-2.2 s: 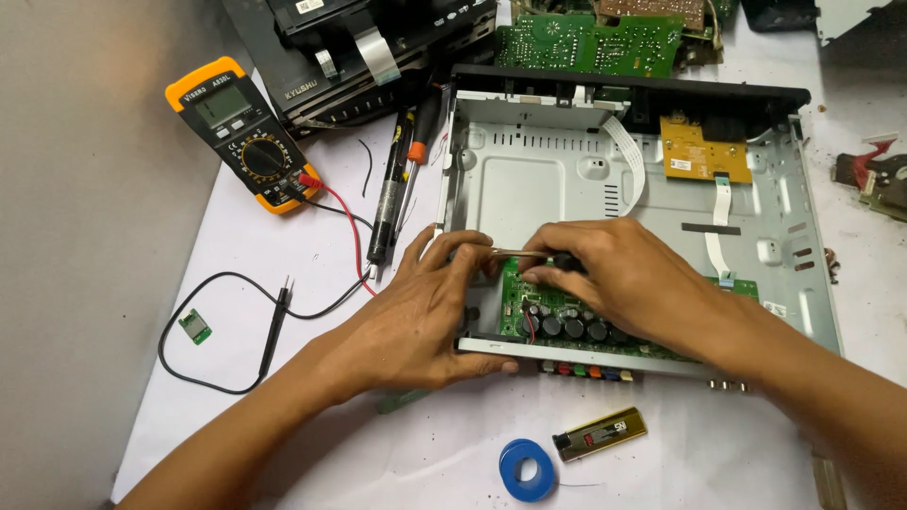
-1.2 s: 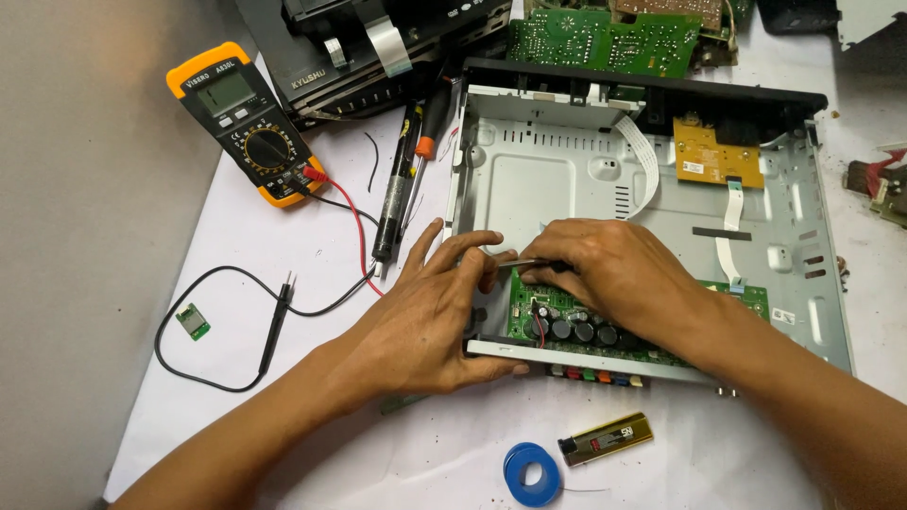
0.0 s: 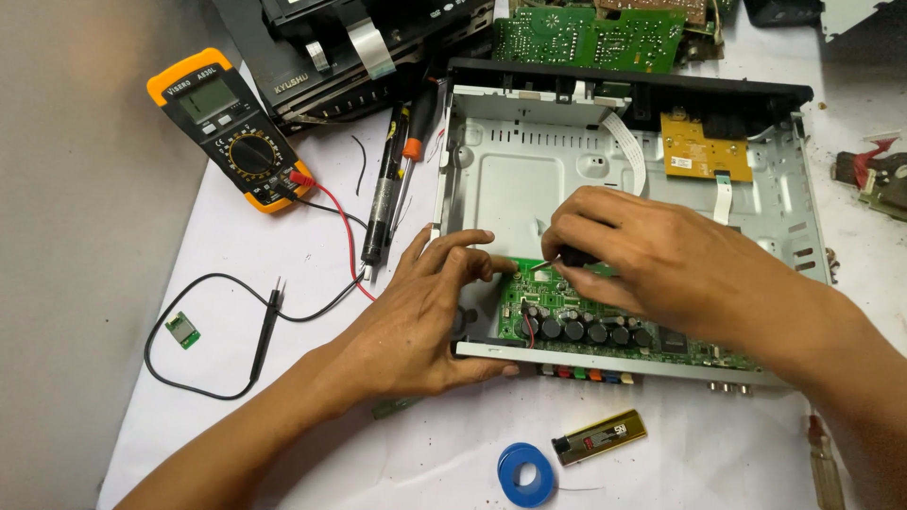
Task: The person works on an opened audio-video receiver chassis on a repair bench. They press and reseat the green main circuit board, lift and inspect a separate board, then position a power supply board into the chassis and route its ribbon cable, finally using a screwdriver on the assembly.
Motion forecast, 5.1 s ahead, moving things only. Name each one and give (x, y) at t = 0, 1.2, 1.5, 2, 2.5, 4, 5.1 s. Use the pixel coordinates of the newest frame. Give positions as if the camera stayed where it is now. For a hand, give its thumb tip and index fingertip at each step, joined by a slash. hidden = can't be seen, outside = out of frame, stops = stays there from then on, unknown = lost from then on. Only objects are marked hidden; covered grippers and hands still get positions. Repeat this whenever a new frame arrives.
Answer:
black-handled screwdriver: (564, 258) (535, 257) (533, 260) hidden hidden hidden (555, 286)
right hand: (563, 277)/(554, 246) (543, 279)/(534, 248) (546, 282)/(521, 249) (493, 278)/(531, 250) (501, 279)/(515, 255) (499, 275)/(531, 246) (571, 266)/(557, 262)

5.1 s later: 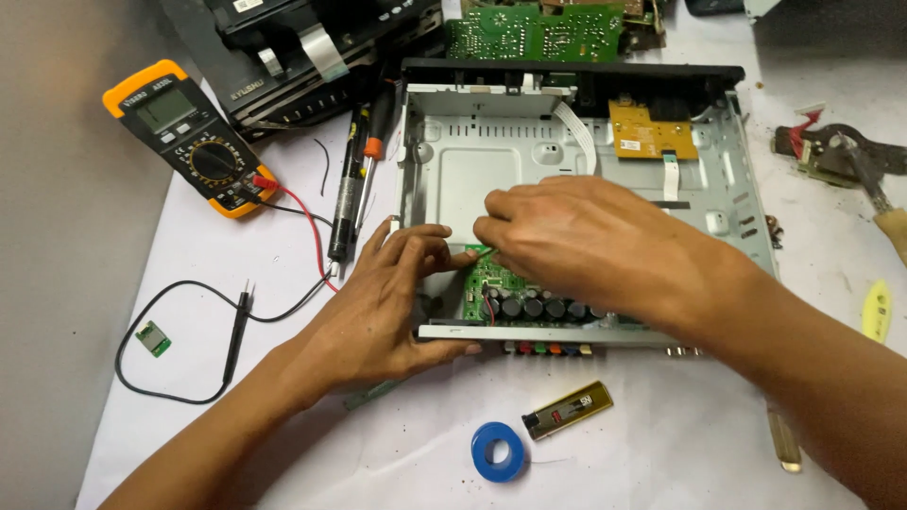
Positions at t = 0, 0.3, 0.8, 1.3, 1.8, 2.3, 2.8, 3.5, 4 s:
black-handled screwdriver: (490, 254) (757, 256) outside (847, 338) (831, 336) stops
short white ribbon cable with blue tip: (670, 187) (670, 187) (670, 187) (670, 187) (670, 187) (670, 204) stops
left hand: (477, 357)/(459, 255) (480, 355)/(475, 259) (476, 357)/(488, 266) (475, 358)/(483, 263) (476, 356)/(484, 268) (500, 360)/(502, 273) (554, 320)/(553, 255) (543, 323)/(543, 262) (544, 323)/(541, 263)
right hand: (524, 245)/(511, 243) (670, 257)/(676, 239) (823, 269)/(812, 252) (801, 321)/(824, 335) (813, 280)/(827, 285) (691, 248)/(677, 236) (681, 250)/(680, 249) (677, 246)/(677, 243) (685, 247)/(676, 244)

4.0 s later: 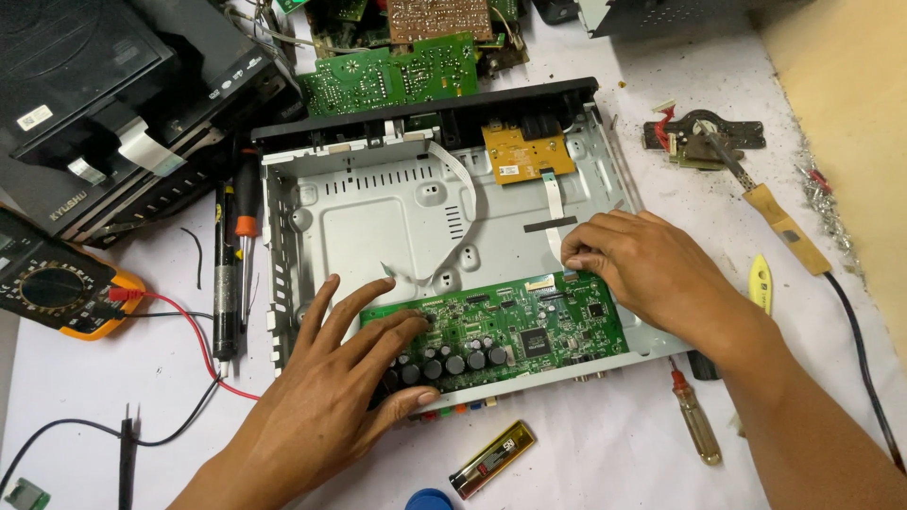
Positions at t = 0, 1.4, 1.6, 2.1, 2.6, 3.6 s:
left hand: (437, 392)/(426, 327) (454, 416)/(431, 321) (456, 415)/(434, 320) (456, 413)/(429, 317) (418, 379)/(404, 301) (226, 262)/(212, 281)
right hand: (580, 264)/(570, 262) (588, 263)/(580, 276) (587, 264)/(579, 277) (595, 264)/(584, 281) (573, 270)/(569, 263) (668, 365)/(650, 337)

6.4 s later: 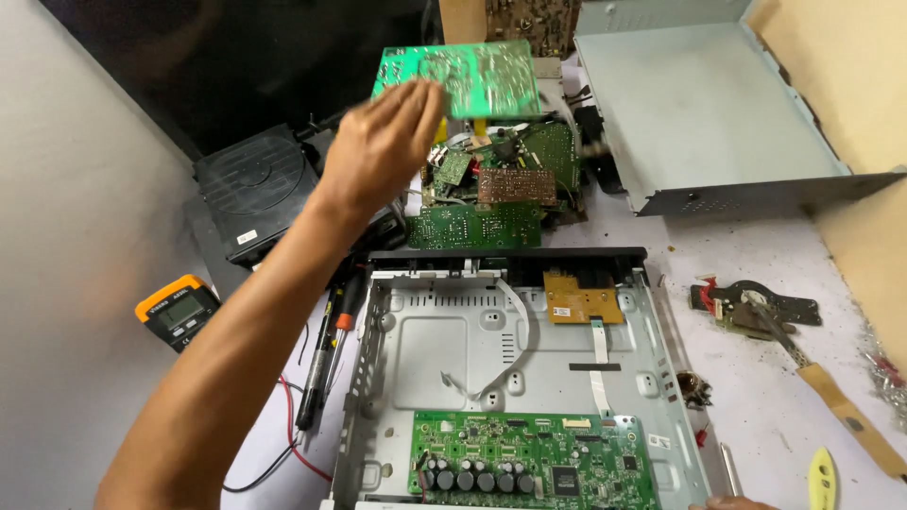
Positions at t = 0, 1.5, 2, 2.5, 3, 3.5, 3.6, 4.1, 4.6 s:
power supply board with green underside and yellow transformer: (458, 81) (529, 467) (529, 469) (528, 469) (528, 472) (528, 474) (529, 473) (532, 478) (536, 478)
left hand: (424, 109)/(437, 98) outside/(492, 491) outside/(499, 489) outside/(499, 492) outside/(500, 492) outside/(498, 492) outside/(500, 493) outside/(497, 497) outside/(488, 499)
right hand: outside/(774, 489) (651, 461)/(654, 484) (654, 452)/(654, 473) (655, 449)/(649, 467) (656, 450)/(650, 470) (656, 455)/(652, 471) (651, 454)/(654, 472) (650, 458)/(664, 472) (655, 459)/(674, 478)

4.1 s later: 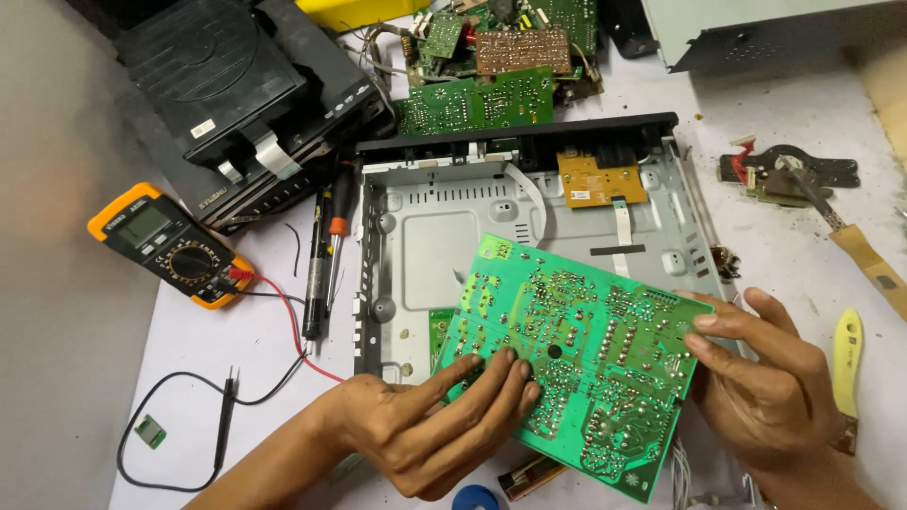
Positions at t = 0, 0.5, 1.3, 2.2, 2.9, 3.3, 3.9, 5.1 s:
power supply board with green underside and yellow transformer: (567, 364) (570, 365) (637, 301) (581, 264) (574, 208) (685, 169) (568, 270) (452, 255)
long white ribbon cable: hidden hidden hidden hidden hidden (535, 224) (473, 154) (487, 241)
left hand: (508, 437)/(537, 386) (497, 435)/(527, 389) (546, 277)/(558, 276) (531, 207)/(546, 213) (456, 93)/(493, 142) (479, 298)/(481, 288) (426, 116)/(435, 117) (435, 319)/(442, 234)
right hand: (685, 334)/(704, 345) (689, 335)/(713, 350) (698, 300)/(733, 290) (688, 305)/(679, 270) (687, 268)/(676, 224) (781, 250)/(777, 223) (667, 301)/(665, 264) (532, 281)/(533, 268)

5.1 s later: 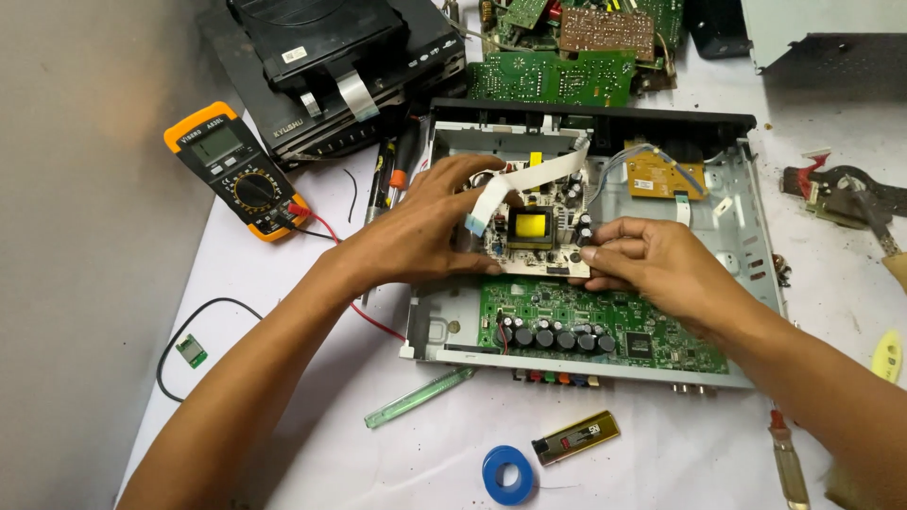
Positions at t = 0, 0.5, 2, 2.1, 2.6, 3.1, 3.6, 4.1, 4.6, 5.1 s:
left hand: (497, 277)/(516, 195) (491, 259)/(512, 209) (482, 278)/(501, 218) (482, 277)/(502, 218) (481, 279)/(502, 214) (482, 279)/(503, 211) (480, 281)/(502, 210) (483, 281)/(501, 212) (496, 271)/(504, 219) (491, 266)/(501, 191)
right hand: (593, 256)/(592, 245) (585, 270)/(587, 259) (569, 280)/(566, 224) (568, 279)/(561, 225) (570, 280)/(556, 230) (567, 278)/(555, 228) (557, 261)/(554, 224) (562, 260)/(557, 225) (554, 273)/(558, 222) (531, 272)/(521, 211)

